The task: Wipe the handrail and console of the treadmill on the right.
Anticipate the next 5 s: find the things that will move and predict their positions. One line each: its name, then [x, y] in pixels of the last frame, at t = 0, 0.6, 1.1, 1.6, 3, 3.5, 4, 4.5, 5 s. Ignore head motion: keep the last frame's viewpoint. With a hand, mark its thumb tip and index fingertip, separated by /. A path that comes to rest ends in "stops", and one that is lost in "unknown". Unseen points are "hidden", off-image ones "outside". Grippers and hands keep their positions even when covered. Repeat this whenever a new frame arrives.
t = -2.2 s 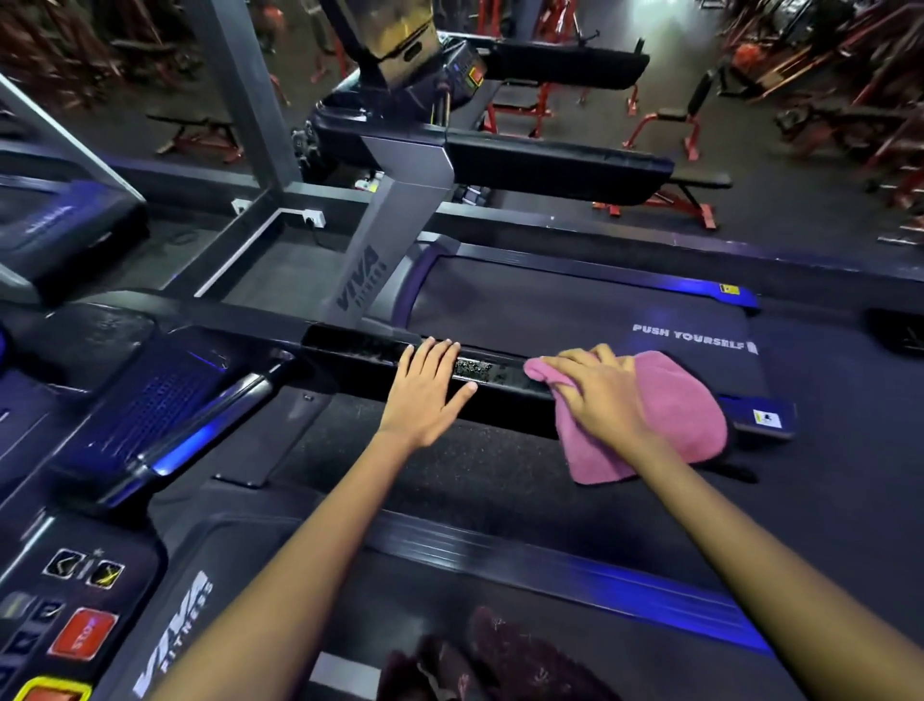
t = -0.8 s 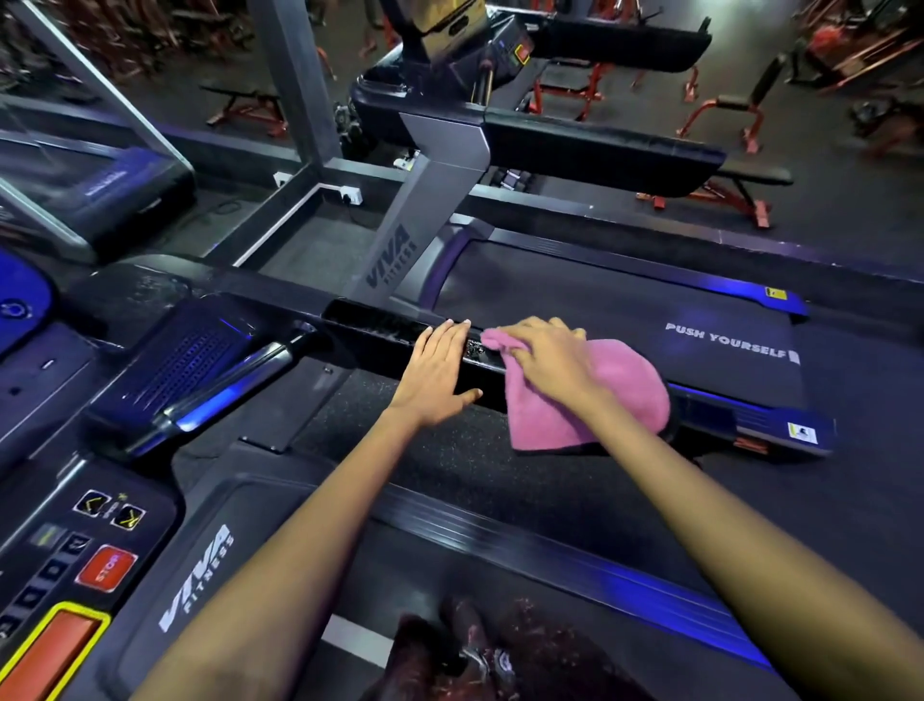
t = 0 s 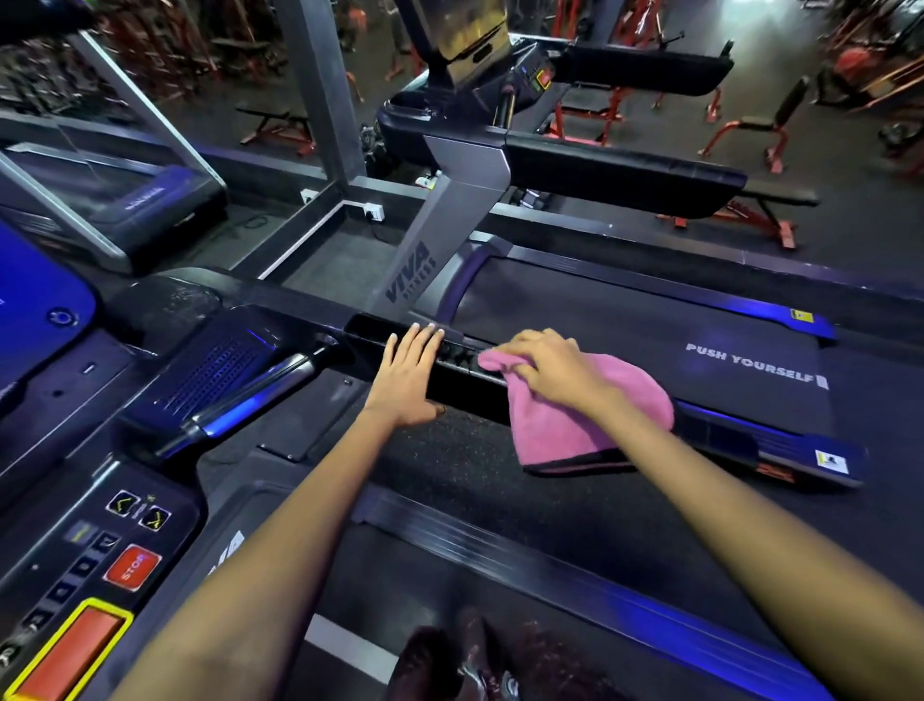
pink cleaning cloth: [580, 409] [540, 391] [522, 388] [504, 386] [470, 370] [453, 366] [447, 363] [433, 357] [438, 362]
left hand: [442, 405]/[434, 326] [433, 406]/[433, 326] [416, 392]/[426, 321] [383, 386]/[401, 316] [363, 371]/[362, 305] [344, 358]/[364, 305] [339, 363]/[331, 299] [346, 362]/[333, 299] [355, 370]/[320, 299]
right hand: [512, 359]/[489, 343] [479, 347]/[462, 328] [461, 344]/[451, 327] [441, 355]/[427, 329] [410, 337]/[388, 321] [387, 351]/[363, 336] [379, 351]/[369, 321] [373, 328]/[353, 312] [381, 340]/[356, 328]

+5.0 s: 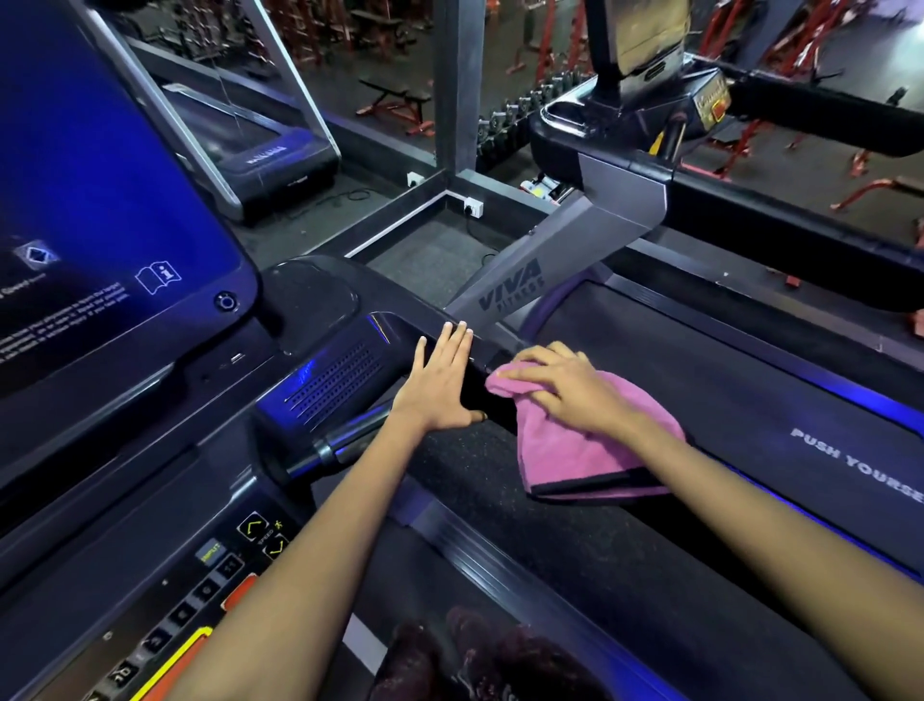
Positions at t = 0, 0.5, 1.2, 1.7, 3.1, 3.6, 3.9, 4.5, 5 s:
pink cleaning cloth: [586, 434] [568, 418] [528, 394] [525, 387] [514, 373] [495, 364] [487, 352] [459, 342] [443, 330]
left hand: [485, 412]/[465, 326] [472, 401]/[452, 318] [453, 377]/[420, 312] [456, 377]/[420, 310] [450, 371]/[401, 316] [421, 368]/[380, 315] [406, 357]/[356, 314] [401, 363]/[339, 327] [401, 364]/[335, 326]
right hand: [524, 390]/[499, 370] [507, 377]/[490, 344] [460, 342]/[460, 320] [456, 342]/[452, 316] [445, 337]/[428, 313] [440, 320]/[420, 304] [438, 324]/[415, 316] [404, 312]/[385, 293] [399, 300]/[380, 288]

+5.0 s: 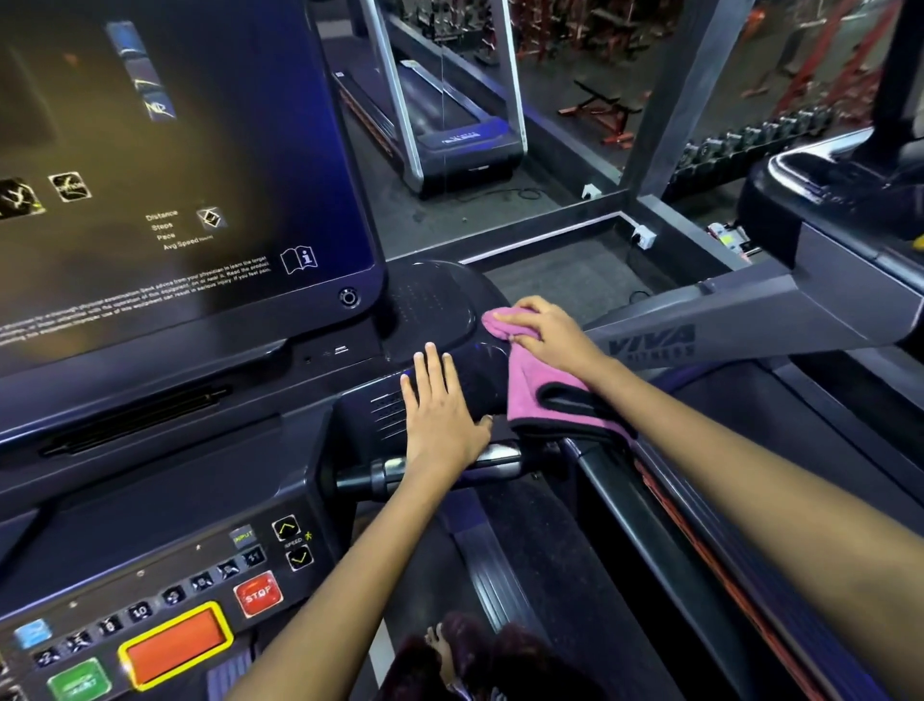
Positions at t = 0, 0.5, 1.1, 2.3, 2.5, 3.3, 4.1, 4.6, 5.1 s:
pink cleaning cloth: [550, 386] [543, 376] [538, 368] [545, 361] [520, 339] [514, 326] [509, 317] [481, 294] [451, 280]
left hand: [490, 409]/[441, 348] [489, 409]/[434, 347] [492, 409]/[435, 347] [488, 403]/[434, 343] [488, 404]/[433, 343] [485, 403]/[433, 340] [487, 403]/[436, 340] [484, 418]/[431, 367] [481, 421]/[430, 367]
right hand: [516, 338]/[502, 318] [503, 330]/[485, 311] [500, 328]/[482, 310] [515, 323]/[503, 302] [496, 301]/[487, 281] [496, 290]/[487, 273] [482, 281]/[462, 268] [445, 264]/[427, 257] [397, 262]/[363, 267]

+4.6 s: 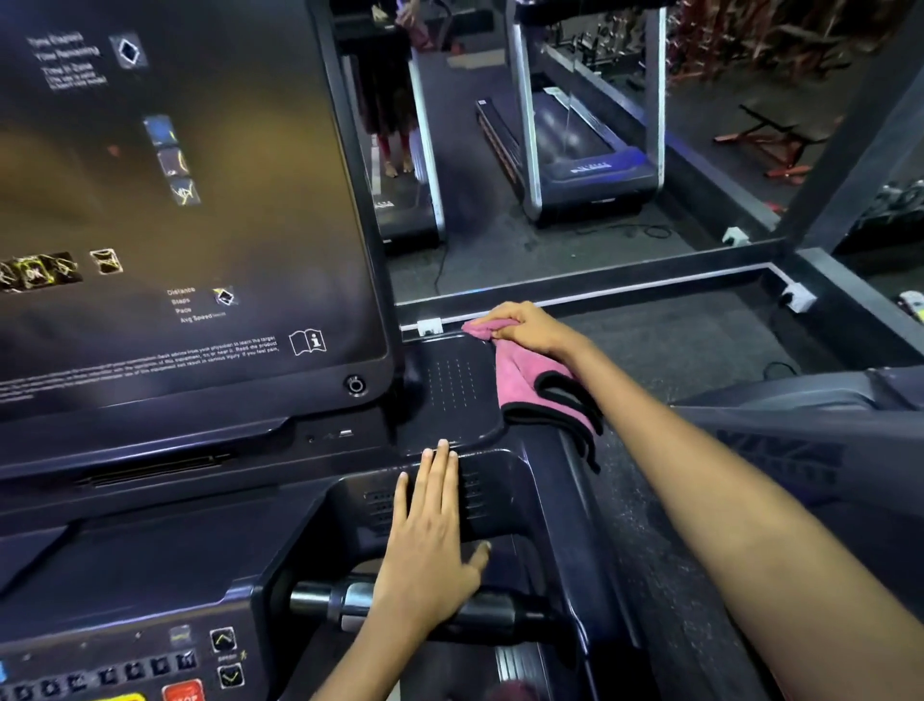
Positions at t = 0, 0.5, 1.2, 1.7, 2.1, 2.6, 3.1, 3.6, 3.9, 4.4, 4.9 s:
pink cleaning cloth: [534, 379] [499, 360] [492, 358] [490, 366] [506, 371] [509, 406] [526, 424] [546, 425] [546, 437] [542, 426] [541, 410]
left hand: [487, 548]/[446, 465] [484, 550]/[445, 464] [484, 549]/[445, 465] [482, 550]/[442, 468] [488, 535]/[449, 444] [481, 548]/[440, 486] [446, 517]/[388, 448] [452, 520]/[392, 453] [454, 520]/[394, 452] [454, 520]/[394, 452] [459, 533]/[399, 464]
right hand: [498, 339]/[480, 327] [441, 333]/[406, 332] [424, 374]/[413, 370] [417, 377]/[408, 388] [436, 374]/[408, 369] [441, 420]/[401, 417] [463, 438]/[420, 436] [490, 422]/[454, 412] [484, 436]/[445, 430] [476, 422]/[446, 412] [477, 397]/[451, 384]

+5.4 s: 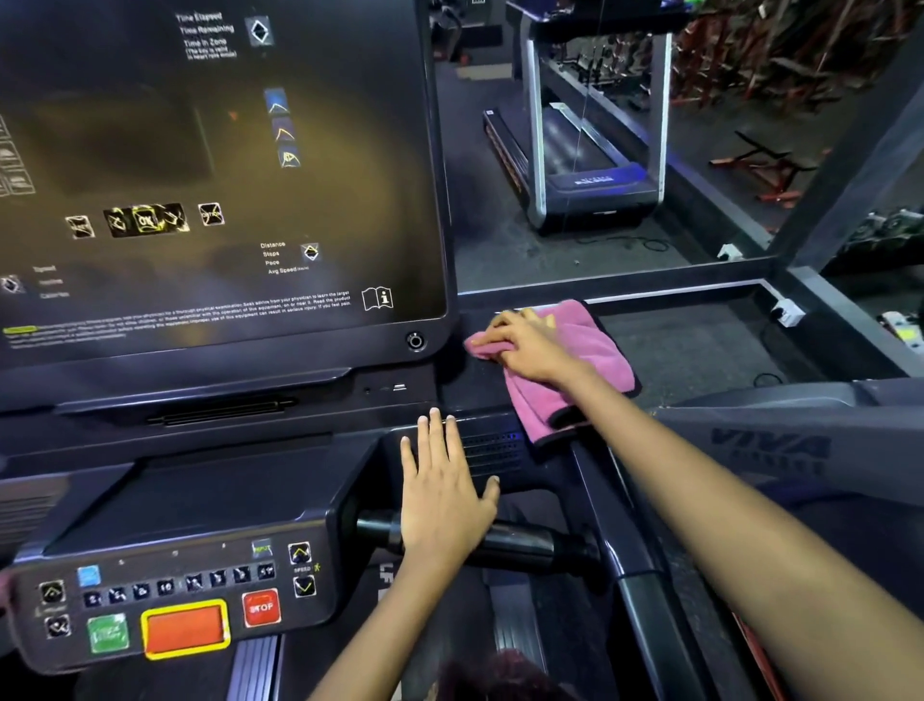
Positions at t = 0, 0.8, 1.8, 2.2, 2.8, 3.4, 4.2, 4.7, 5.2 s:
pink cleaning cloth: [560, 364] [550, 347] [576, 388] [604, 433] [612, 443] [586, 393] [601, 445] [572, 443] [538, 432]
left hand: [498, 467]/[445, 407] [494, 490]/[445, 432] [492, 465]/[441, 408] [494, 468]/[444, 410] [494, 467]/[444, 409] [496, 465]/[444, 407] [494, 486]/[444, 427] [476, 517]/[432, 480] [471, 513]/[431, 489]
right hand: [497, 346]/[472, 341] [495, 332]/[473, 327] [535, 347]/[516, 335] [559, 398]/[531, 382] [569, 384]/[546, 373] [558, 338]/[532, 326] [530, 431]/[491, 421] [500, 443]/[463, 431] [464, 455]/[430, 433]

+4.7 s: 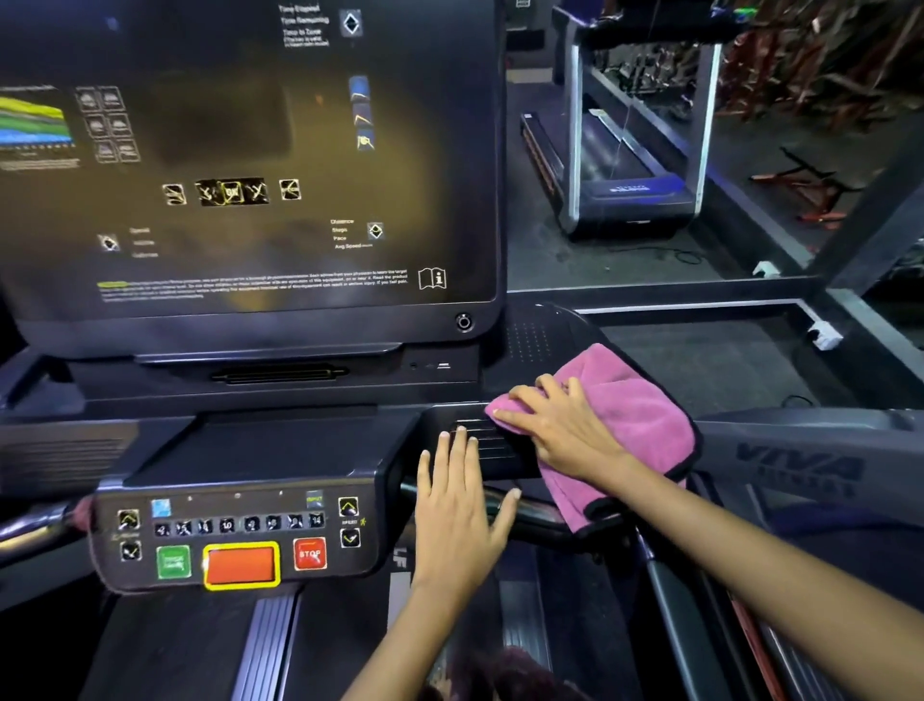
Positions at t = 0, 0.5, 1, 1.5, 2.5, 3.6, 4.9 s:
pink cleaning cloth: [606, 431] [572, 418] [536, 413] [543, 409] [551, 415] [577, 406] [583, 419]
left hand: [510, 491]/[468, 455] [506, 486]/[466, 464] [499, 496]/[459, 457] [478, 537]/[458, 472] stops
right hand: [537, 424]/[500, 412] [498, 436]/[467, 412] [464, 430]/[440, 413] [491, 435]/[445, 420] [490, 448]/[469, 449] [530, 436]/[492, 430] [520, 436]/[491, 429]

